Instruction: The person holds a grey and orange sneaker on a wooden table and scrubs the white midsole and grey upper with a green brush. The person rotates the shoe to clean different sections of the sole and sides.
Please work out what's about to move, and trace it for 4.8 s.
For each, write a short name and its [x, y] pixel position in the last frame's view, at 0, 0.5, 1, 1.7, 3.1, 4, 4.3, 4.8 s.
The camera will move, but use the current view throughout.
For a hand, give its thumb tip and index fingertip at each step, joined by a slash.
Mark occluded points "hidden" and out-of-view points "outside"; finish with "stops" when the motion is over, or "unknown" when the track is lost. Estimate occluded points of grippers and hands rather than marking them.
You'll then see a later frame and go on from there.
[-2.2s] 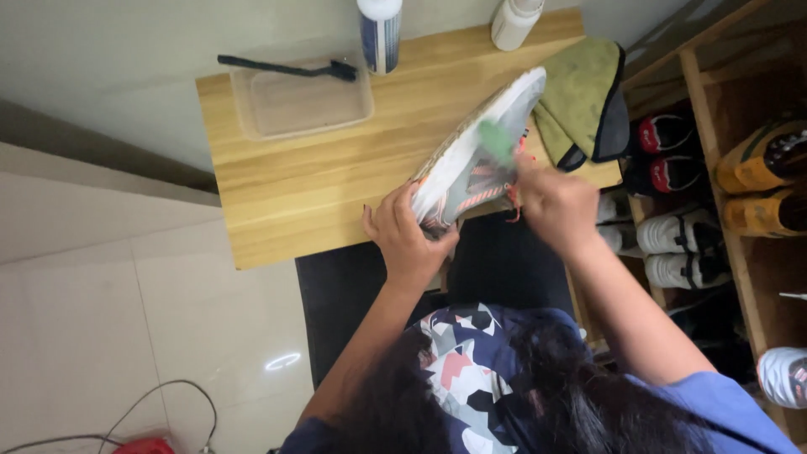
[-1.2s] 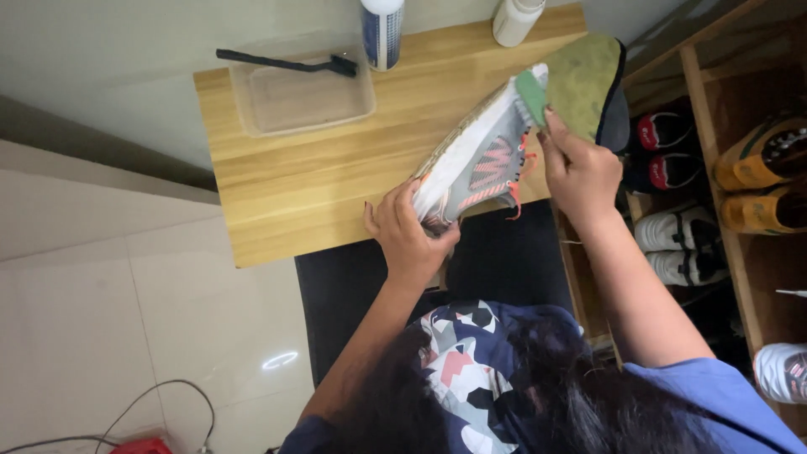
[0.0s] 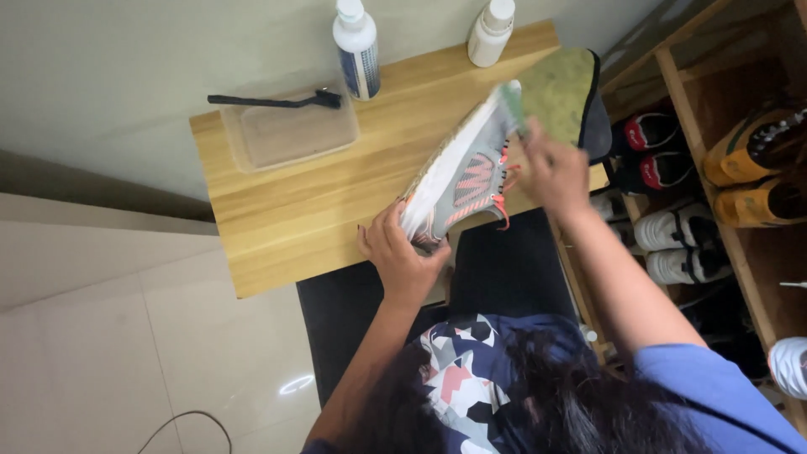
green scrub brush: [516, 115] [518, 108] [518, 113] [475, 164] [473, 188] [478, 161] [459, 172] [432, 208]
right hand: [530, 140]/[526, 153] [525, 144]/[518, 147] [527, 143]/[522, 133] [490, 190]/[497, 179] [496, 213]/[495, 207] [491, 196]/[483, 181] [489, 191]/[480, 177] [461, 233]/[448, 216]

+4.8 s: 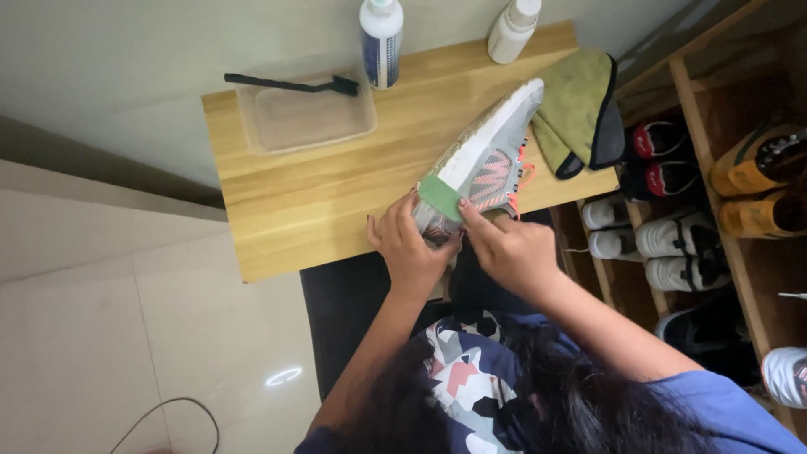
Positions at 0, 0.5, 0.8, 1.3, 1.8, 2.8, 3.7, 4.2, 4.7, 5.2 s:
green scrub brush: [448, 202] [497, 148] [499, 147] [461, 194] [537, 116] [534, 121] [532, 128] [464, 196] [496, 160] [466, 182]
right hand: [475, 229]/[463, 211] [513, 176]/[508, 157] [513, 176]/[512, 159] [485, 219]/[480, 208] [545, 149]/[545, 137] [542, 154]/[544, 138] [535, 159]/[542, 157] [489, 220]/[481, 206] [513, 187]/[516, 173] [492, 201]/[496, 197]

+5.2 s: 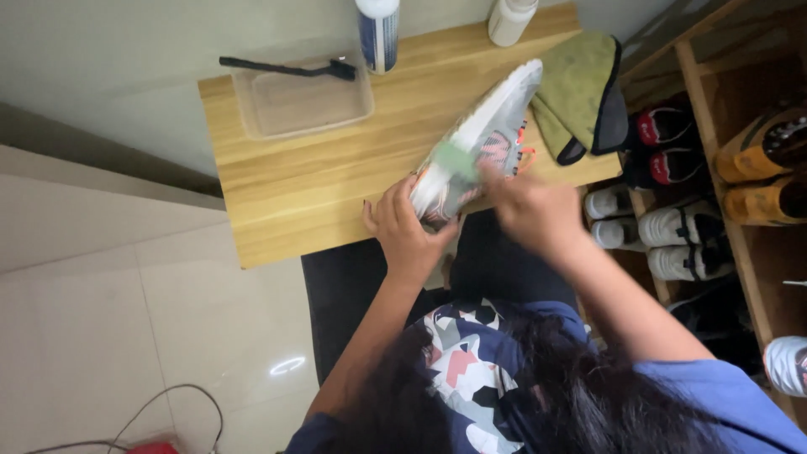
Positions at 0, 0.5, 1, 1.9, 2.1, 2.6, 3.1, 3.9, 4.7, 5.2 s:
green scrub brush: [463, 165] [455, 173] [483, 138] [492, 144] [458, 190] [490, 149] [482, 154] [487, 151] [448, 190] [470, 163]
right hand: [489, 185]/[493, 181] [487, 203]/[466, 185] [508, 162]/[505, 165] [514, 178]/[521, 185] [487, 213]/[478, 206] [514, 182]/[516, 184] [513, 182]/[503, 171] [513, 183]/[503, 170] [480, 217]/[464, 200] [497, 192]/[492, 185]

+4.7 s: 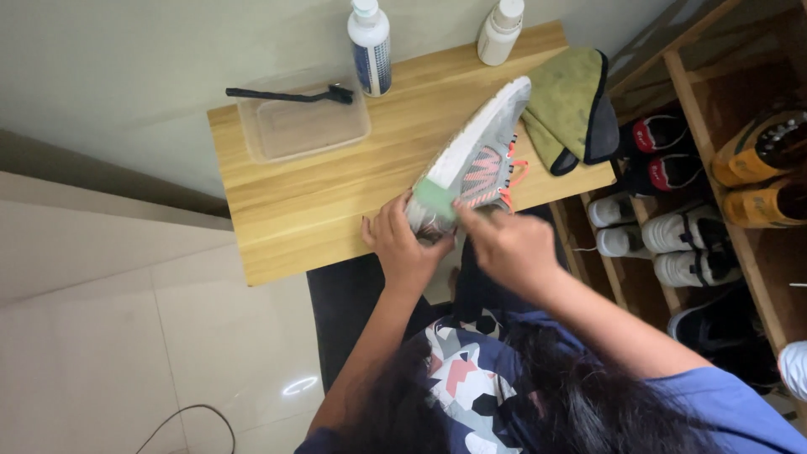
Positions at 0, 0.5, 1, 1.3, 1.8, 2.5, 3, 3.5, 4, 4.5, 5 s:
green scrub brush: [443, 203] [463, 177] [474, 169] [461, 180] [456, 186] [448, 201] [469, 180] [448, 204] [467, 172] [449, 202] [468, 181]
right hand: [475, 228]/[459, 212] [490, 204]/[486, 197] [498, 200]/[496, 194] [487, 212]/[484, 207] [486, 219]/[473, 201] [481, 230]/[465, 211] [494, 208]/[489, 208] [482, 227]/[464, 204] [500, 202]/[483, 177] [480, 228]/[464, 202] [497, 207]/[483, 179]

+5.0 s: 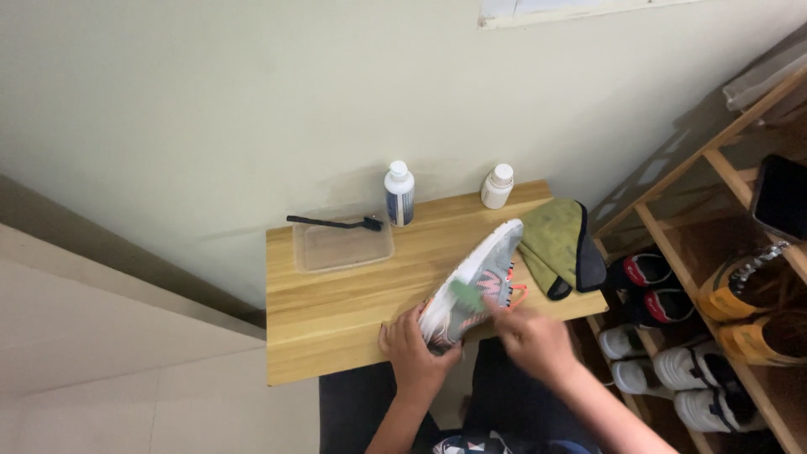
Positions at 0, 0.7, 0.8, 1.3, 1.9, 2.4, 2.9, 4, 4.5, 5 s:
green scrub brush: [473, 299] [465, 305] [482, 287] [454, 314] [474, 283] [458, 313] [483, 287] [489, 284] [463, 315] [482, 294]
right hand: [499, 324]/[486, 298] [496, 333]/[481, 307] [511, 318]/[494, 295] [484, 342]/[466, 317] [502, 314]/[487, 287] [491, 340]/[472, 314] [510, 316]/[497, 291] [510, 314]/[504, 306] [489, 342]/[475, 318] [513, 324]/[495, 296]

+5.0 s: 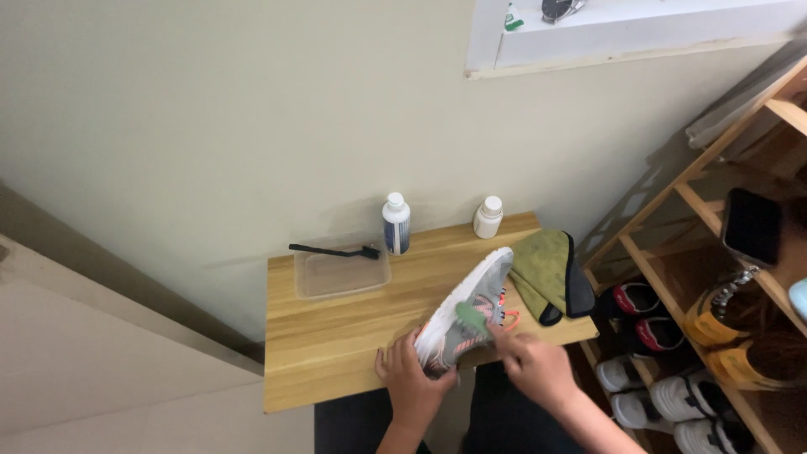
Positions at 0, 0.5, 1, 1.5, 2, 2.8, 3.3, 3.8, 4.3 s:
green scrub brush: [477, 320] [464, 330] [478, 311] [462, 331] [475, 313] [467, 316] [468, 325] [461, 326] [465, 320]
right hand: [507, 349]/[489, 322] [492, 361]/[476, 333] [507, 343]/[487, 321] [490, 356]/[475, 330] [506, 341]/[489, 315] [493, 346]/[480, 319] [497, 352]/[481, 327] [492, 356]/[472, 328] [490, 346]/[476, 320]

